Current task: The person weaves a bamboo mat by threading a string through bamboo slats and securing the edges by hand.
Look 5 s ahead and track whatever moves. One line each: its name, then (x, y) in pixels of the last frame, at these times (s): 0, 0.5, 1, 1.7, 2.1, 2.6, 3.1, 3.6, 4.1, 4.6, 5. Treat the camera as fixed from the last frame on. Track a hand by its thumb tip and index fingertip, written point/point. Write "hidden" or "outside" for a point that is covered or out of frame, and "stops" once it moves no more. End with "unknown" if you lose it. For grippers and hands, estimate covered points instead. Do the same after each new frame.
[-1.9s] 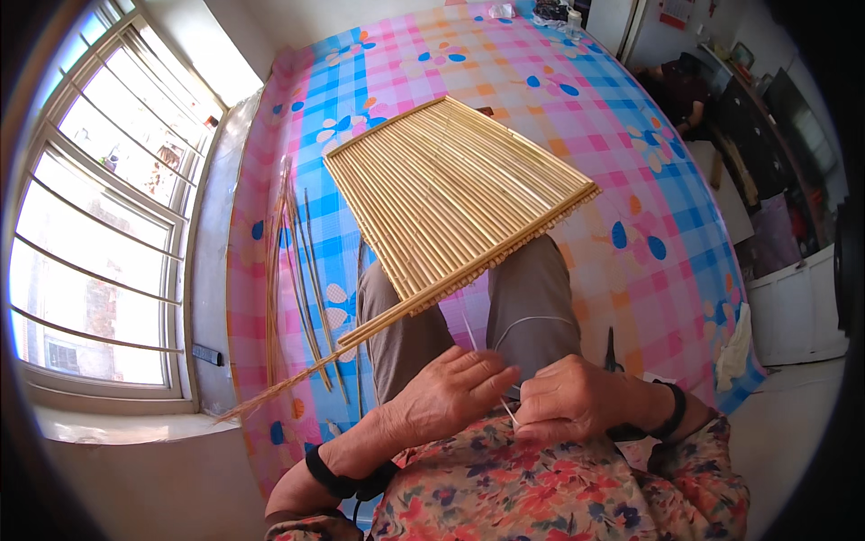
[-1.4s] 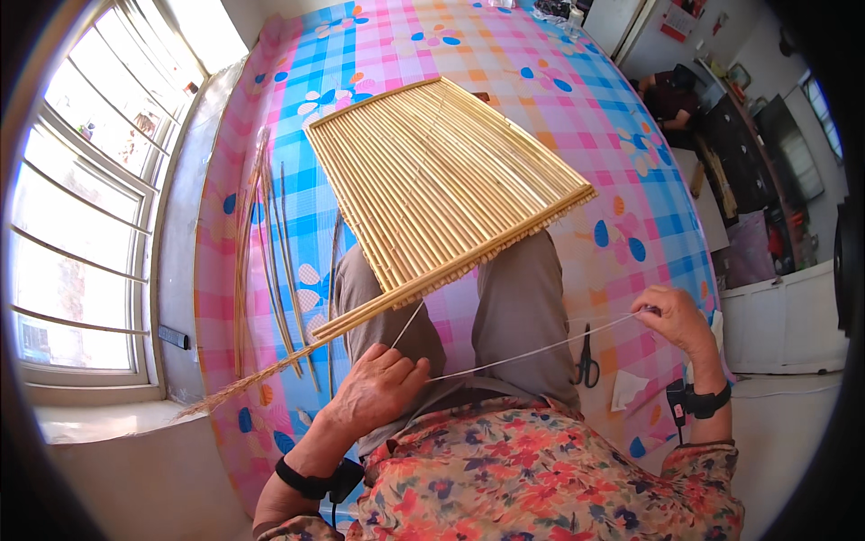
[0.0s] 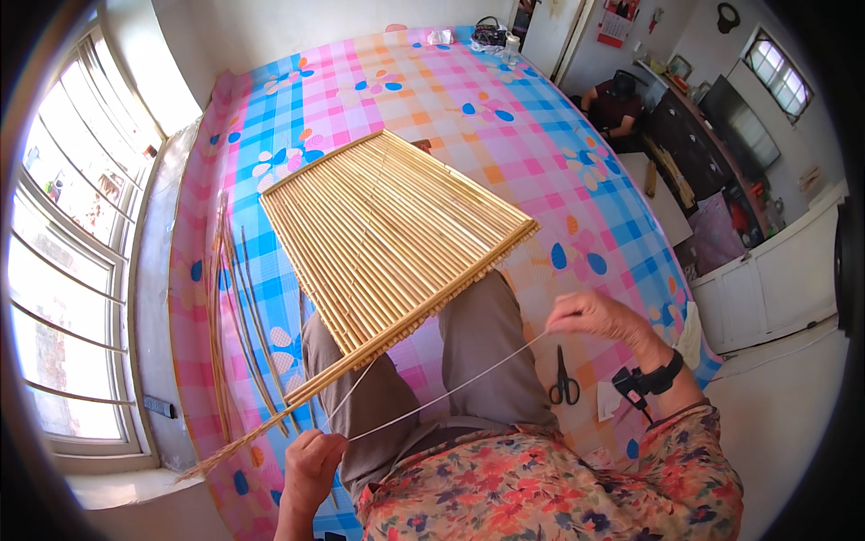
woven bamboo slat mat: (389, 235) (389, 235) (389, 235) (389, 235) (389, 235) (389, 230) (387, 229) (376, 186) (358, 116) (339, 99) (332, 101)
white string with needle: (446, 394) (430, 397) (353, 394) (460, 389) (461, 400) (446, 379) (434, 367) (364, 284) (315, 157) hidden hidden
left hand: (347, 448)/(342, 445) (374, 461)/(378, 443) (448, 424)/(447, 392) (396, 433)/(395, 430) (402, 442)/(405, 426) (351, 386)/(346, 347) (367, 352)/(368, 321) (292, 292)/(299, 231) (239, 160)/(245, 106) (211, 148)/(208, 104) (199, 164)/(192, 116)
right hand: (554, 333)/(552, 334) (508, 385)/(505, 381) (459, 413)/(454, 408) (533, 348)/(533, 341) (523, 326)/(515, 328) (464, 345)/(458, 342) (440, 292)/(426, 293) (422, 237)/(404, 238) (346, 162)/(332, 137) (274, 140)/(272, 118) (260, 148)/(255, 129)

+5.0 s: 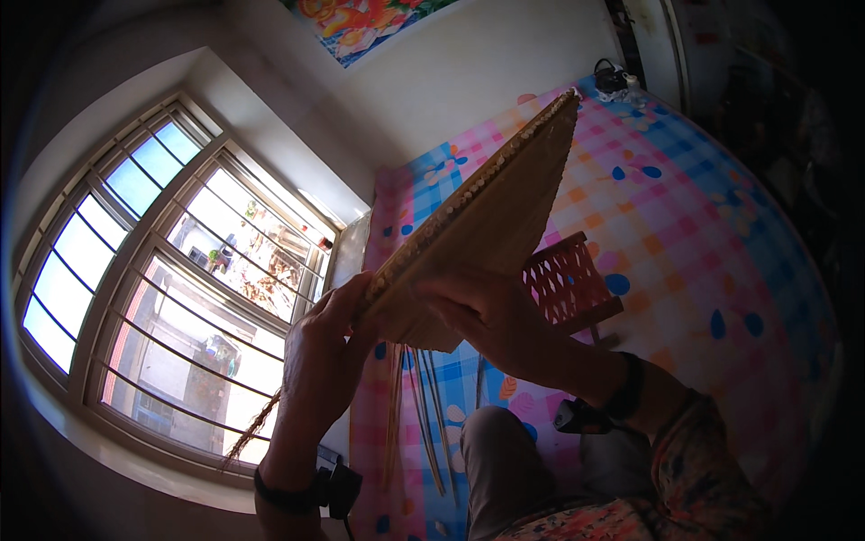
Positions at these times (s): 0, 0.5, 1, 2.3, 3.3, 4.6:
woven bamboo slat mat: (484, 227) (488, 235) (491, 246) (522, 304) (520, 324) (516, 343)
left hand: (380, 316)/(366, 276) (385, 345)/(371, 299) (387, 364)/(379, 311) (453, 431)/(430, 397) (467, 441)/(442, 412) (476, 455)/(459, 432)
right hand: (428, 306)/(421, 289) (434, 329)/(422, 309) (439, 340)/(431, 323) (529, 424)/(504, 403) (543, 433)/(507, 416) (542, 445)/(513, 427)

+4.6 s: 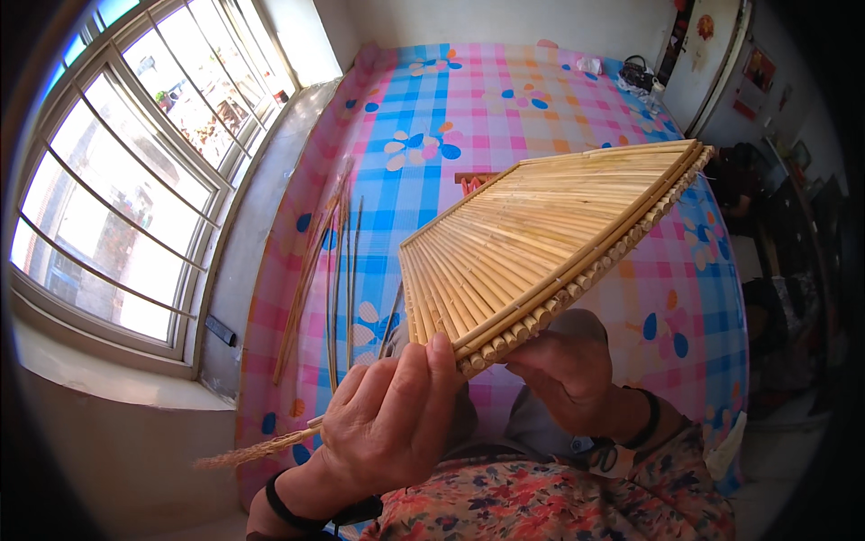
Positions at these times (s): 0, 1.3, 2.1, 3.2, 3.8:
woven bamboo slat mat: (527, 241) (532, 250) (540, 250) (536, 255) (534, 259)
left hand: (443, 372)/(434, 336) (461, 373)/(452, 339) (468, 369)/(455, 331) (461, 381)/(457, 348) (464, 387)/(464, 357)
right hand: (508, 376)/(494, 345) (526, 373)/(508, 347) (535, 373)/(520, 352) (519, 379)/(509, 360) (532, 392)/(519, 372)

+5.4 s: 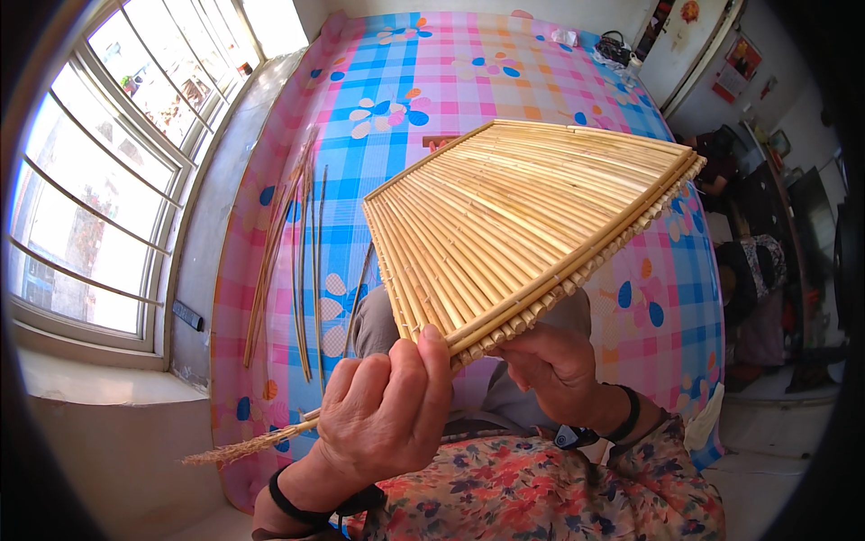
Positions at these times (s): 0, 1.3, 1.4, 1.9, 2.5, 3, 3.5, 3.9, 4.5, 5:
woven bamboo slat mat: hidden (504, 193) (505, 196) (504, 198) (507, 202) (507, 207) (509, 206) (512, 209) (512, 212) (504, 214)
right hand: (504, 362)/(488, 341) (503, 336)/(496, 323) (500, 343)/(491, 325) (494, 357)/(479, 324) (489, 351)/(476, 325) (486, 358)/(476, 329) (492, 349)/(483, 325) (498, 356)/(480, 331) (498, 370)/(479, 344) (488, 359)/(475, 339)

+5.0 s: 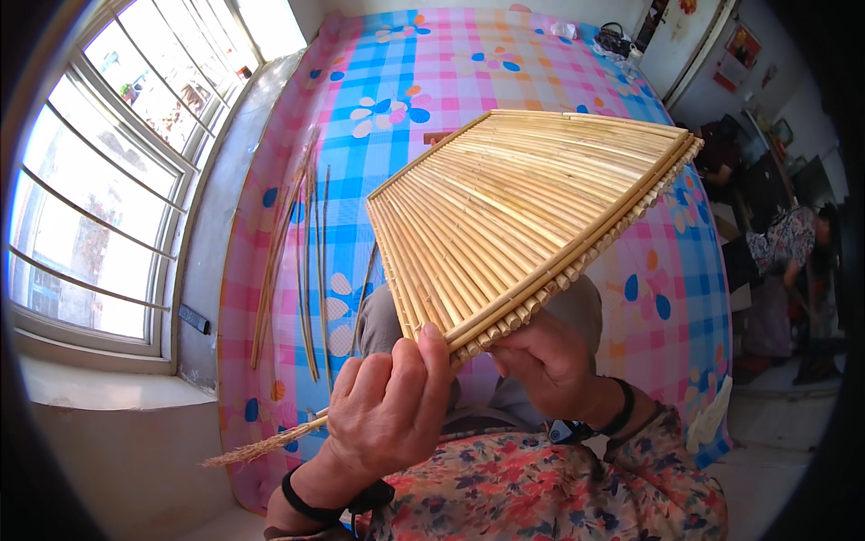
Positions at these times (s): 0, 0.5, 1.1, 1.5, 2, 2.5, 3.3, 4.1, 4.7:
woven bamboo slat mat: (504, 208) (502, 210) (505, 206) (507, 204) (507, 206) (503, 211) (496, 213) (499, 208) (474, 255)
right hand: (491, 355)/(478, 334) (504, 370)/(487, 342) (499, 347)/(488, 330) (493, 349)/(481, 328) (494, 351)/(486, 333) (504, 359)/(492, 344) (499, 355)/(482, 341) (513, 337)/(500, 329) (517, 370)/(520, 355)

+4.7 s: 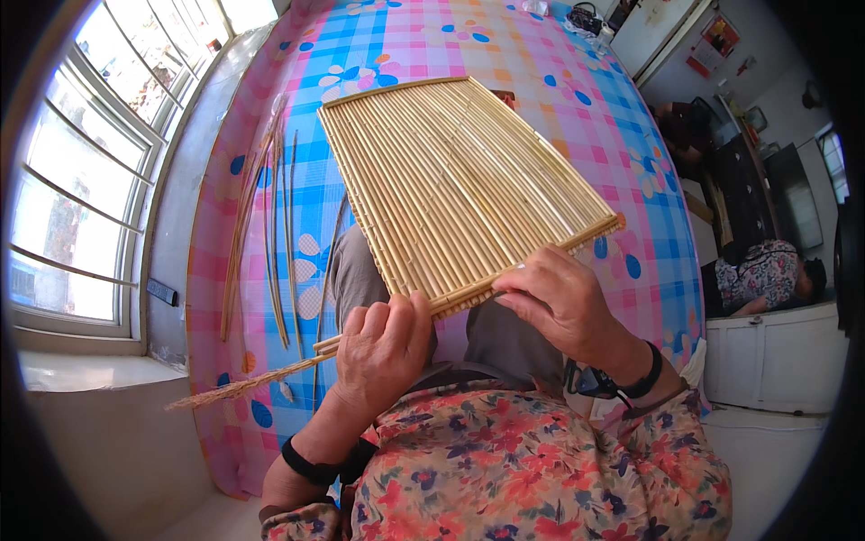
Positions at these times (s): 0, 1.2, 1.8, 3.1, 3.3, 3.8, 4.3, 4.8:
woven bamboo slat mat: (453, 189) (435, 174) (431, 178) (446, 180) (440, 181) (430, 175) (446, 174) (448, 175)
white string with needle: hidden (436, 240) (457, 259) (515, 145) (495, 137) (442, 141) (487, 136) (585, 268)
left hand: (416, 326)/(420, 295) (418, 320)/(425, 307) (416, 318)/(418, 307) (425, 307)/(431, 286) (422, 306)/(430, 284) (433, 305)/(439, 284) (432, 299)/(441, 282) (401, 303)/(408, 288)
right hand: (500, 306)/(503, 289) (432, 191)/(421, 205) (456, 272)/(443, 254) unknown

